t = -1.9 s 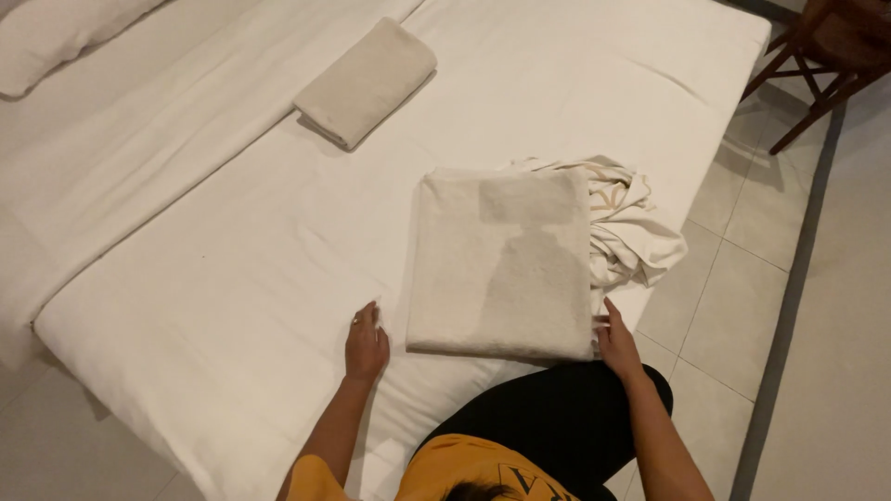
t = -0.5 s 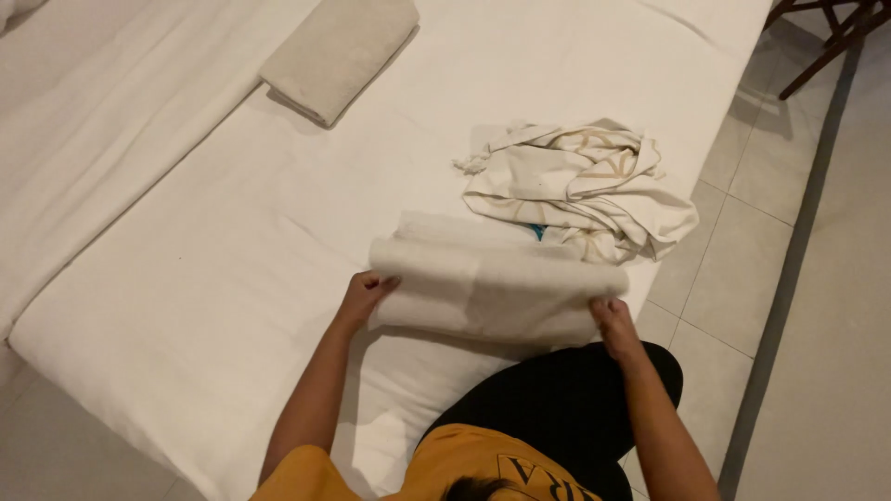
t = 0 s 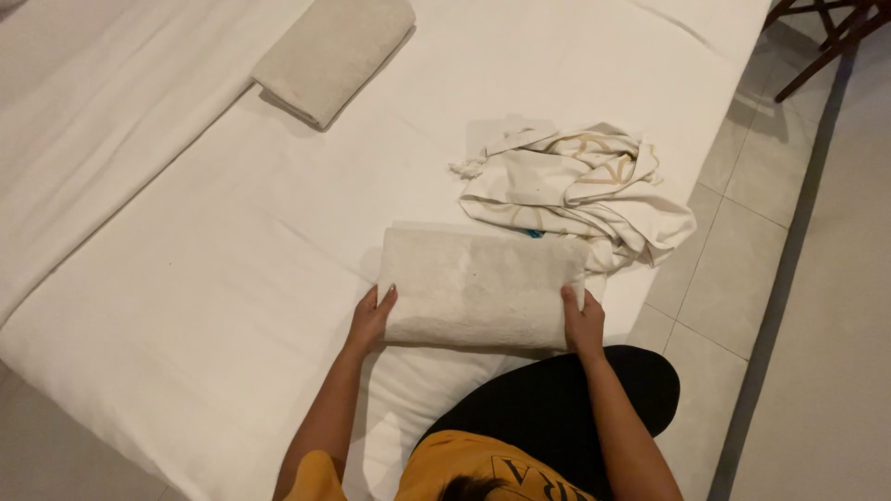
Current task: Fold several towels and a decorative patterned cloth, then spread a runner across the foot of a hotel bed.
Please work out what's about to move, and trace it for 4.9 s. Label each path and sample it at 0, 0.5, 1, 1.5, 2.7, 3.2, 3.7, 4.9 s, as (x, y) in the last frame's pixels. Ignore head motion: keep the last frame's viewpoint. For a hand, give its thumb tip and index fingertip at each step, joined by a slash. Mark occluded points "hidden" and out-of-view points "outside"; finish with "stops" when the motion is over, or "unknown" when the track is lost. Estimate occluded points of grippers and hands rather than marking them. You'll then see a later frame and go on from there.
beige towel: (482, 288) (476, 290) (476, 290) (466, 285) (268, 94) outside (311, 7) outside
left hand: (395, 289)/(395, 286) (482, 269)/(483, 239) (419, 244)/(392, 223) (407, 257)/(367, 262) (198, 84)/(199, 66) outside (266, 40)/(273, 62) (338, 63)/(309, 29)
right hand: (564, 289)/(565, 288) (513, 264)/(537, 228) (524, 271)/(553, 245) (536, 278)/(554, 283) (434, 280)/(449, 246) (452, 268)/(456, 250) (444, 178)/(448, 161) (422, 69)/(433, 29)

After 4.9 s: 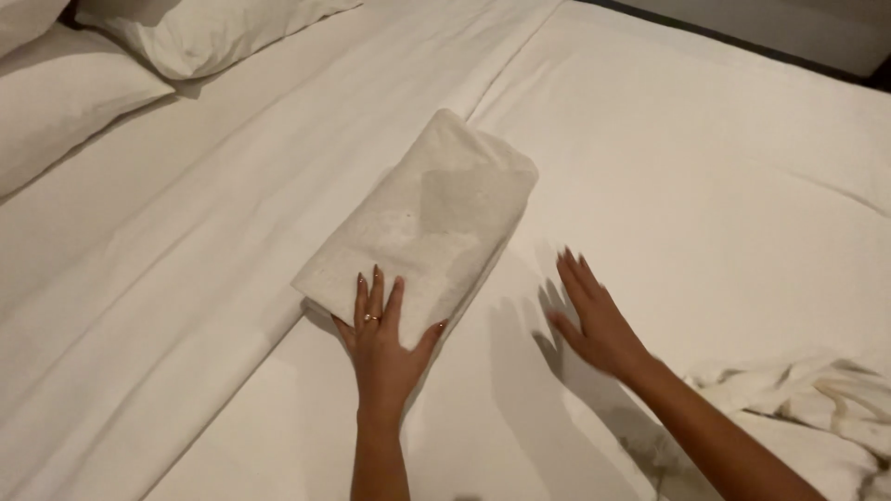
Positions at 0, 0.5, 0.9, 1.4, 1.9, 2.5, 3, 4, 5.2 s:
beige towel: (418, 234) (410, 266) stops
cream tasseled bed runner: (794, 424) (794, 424) (794, 424) outside outside outside outside outside hidden
left hand: (444, 323)/(402, 278) (426, 325)/(387, 289) (575, 425)/(535, 384) outside outside outside outside outside outside
right hand: (554, 316)/(563, 263) outside outside outside outside outside outside outside unknown

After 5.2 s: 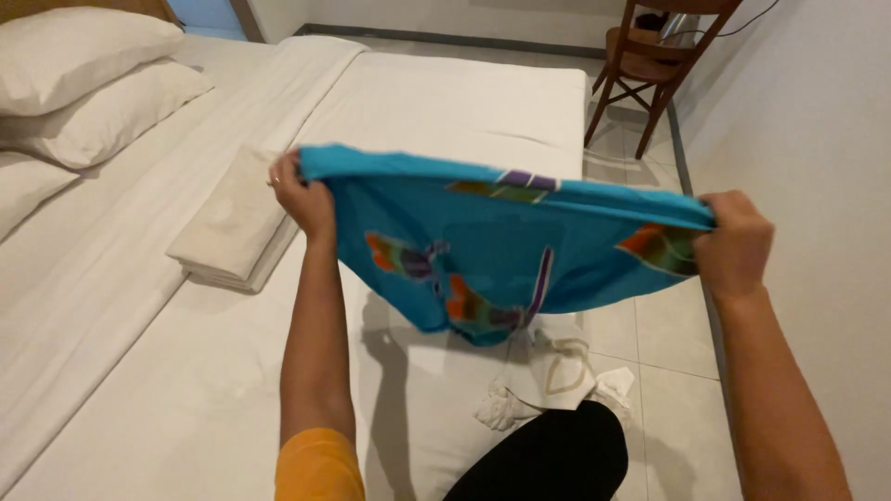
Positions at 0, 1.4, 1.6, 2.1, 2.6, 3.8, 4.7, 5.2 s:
turquoise dragonfly-print cloth: (494, 244) (438, 331) (433, 333) (464, 389) (459, 335) (457, 349) (437, 377) (471, 386)
left hand: (306, 166)/(299, 155) (294, 331)/(304, 324) (298, 334)/(311, 328) (279, 384)/(297, 388) (337, 341)/(370, 345) (141, 308)/(153, 283) (299, 382)/(288, 384) (465, 376)/(463, 350)
right hand: (704, 212)/(704, 211) (608, 415)/(614, 402) (661, 409)/(657, 387) (767, 461)/(762, 483) (598, 353)/(554, 359) (767, 341)/(764, 341) (589, 398)/(593, 401) (513, 384)/(533, 321)

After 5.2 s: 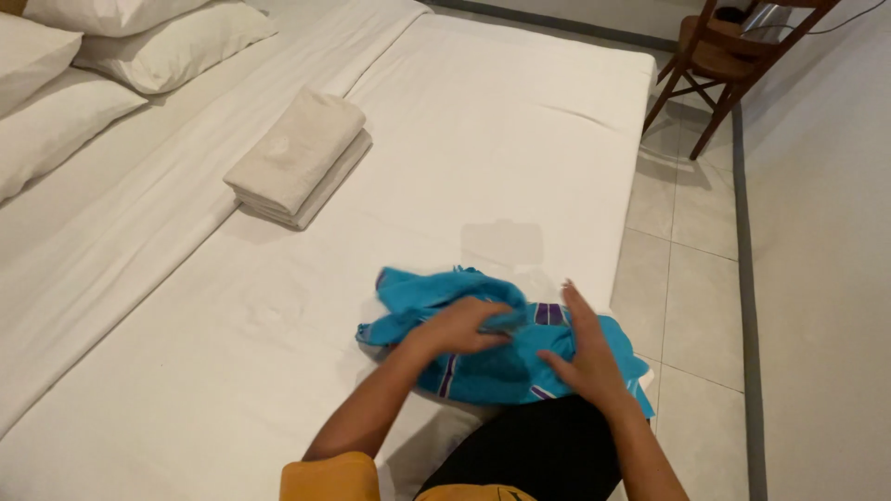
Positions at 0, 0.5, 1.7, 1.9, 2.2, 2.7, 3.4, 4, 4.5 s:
turquoise dragonfly-print cloth: (504, 345) (547, 331) (545, 309) (537, 319) (532, 313) (507, 308) (526, 324) (484, 324) (456, 316)
left hand: (499, 335)/(499, 312) (442, 279)/(443, 274) (445, 326)/(475, 346) (473, 326)/(484, 344) (477, 331)/(482, 342) (380, 286)/(397, 279) (326, 287)/(340, 287) (283, 221)/(296, 221) (285, 242)/(298, 240)
right hand: (545, 348)/(575, 290) (678, 304)/(667, 291) (638, 387)/(597, 380) (610, 379)/(583, 382) (589, 383)/(588, 387) (590, 404)/(594, 397) (775, 399)/(768, 406) (712, 359)/(708, 362) (618, 365)/(615, 369)

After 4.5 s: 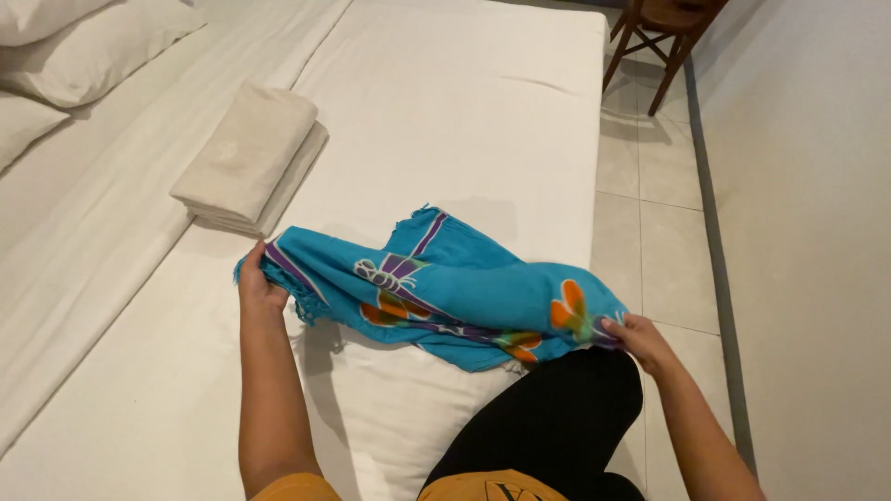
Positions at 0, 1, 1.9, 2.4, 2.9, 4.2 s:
turquoise dragonfly-print cloth: (445, 292) (458, 301) (484, 194) (476, 271) (482, 263) (459, 215)
left hand: (260, 240)/(274, 237) (295, 295)/(306, 294) (186, 55)/(210, 66) (300, 209)/(289, 204) (310, 194)/(306, 192) (287, 307)/(279, 297)
right hand: (606, 318)/(604, 323) (591, 327)/(592, 328) (851, 85)/(845, 87) (693, 231)/(703, 226) (695, 192)/(685, 196) (646, 282)/(640, 271)

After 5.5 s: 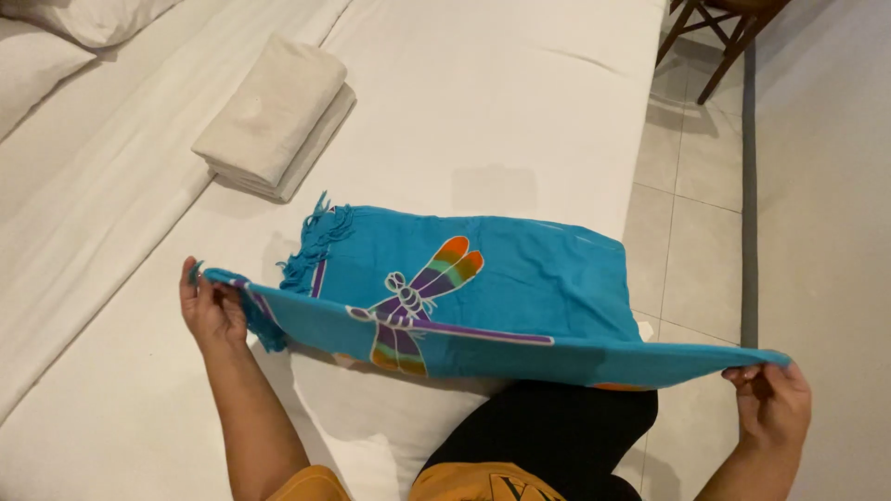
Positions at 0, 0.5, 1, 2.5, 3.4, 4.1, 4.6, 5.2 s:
turquoise dragonfly-print cloth: (473, 306) (470, 300) (462, 307) (585, 265) (617, 310) (529, 205) (495, 274) (494, 283)
left hand: (202, 273)/(190, 261) (270, 221)/(261, 216) (483, 266)/(477, 255) (543, 141)/(542, 155) (563, 167)/(547, 151) (446, 240)/(451, 230) (425, 338)/(428, 335) (437, 287)/(431, 285)
right hand: (772, 363)/(757, 370) (683, 274)/(680, 267) (502, 362)/(492, 366) (719, 266)/(707, 251) (806, 251)/(842, 239) (630, 294)/(643, 278) (566, 364)/(574, 354) (557, 309)/(565, 310)

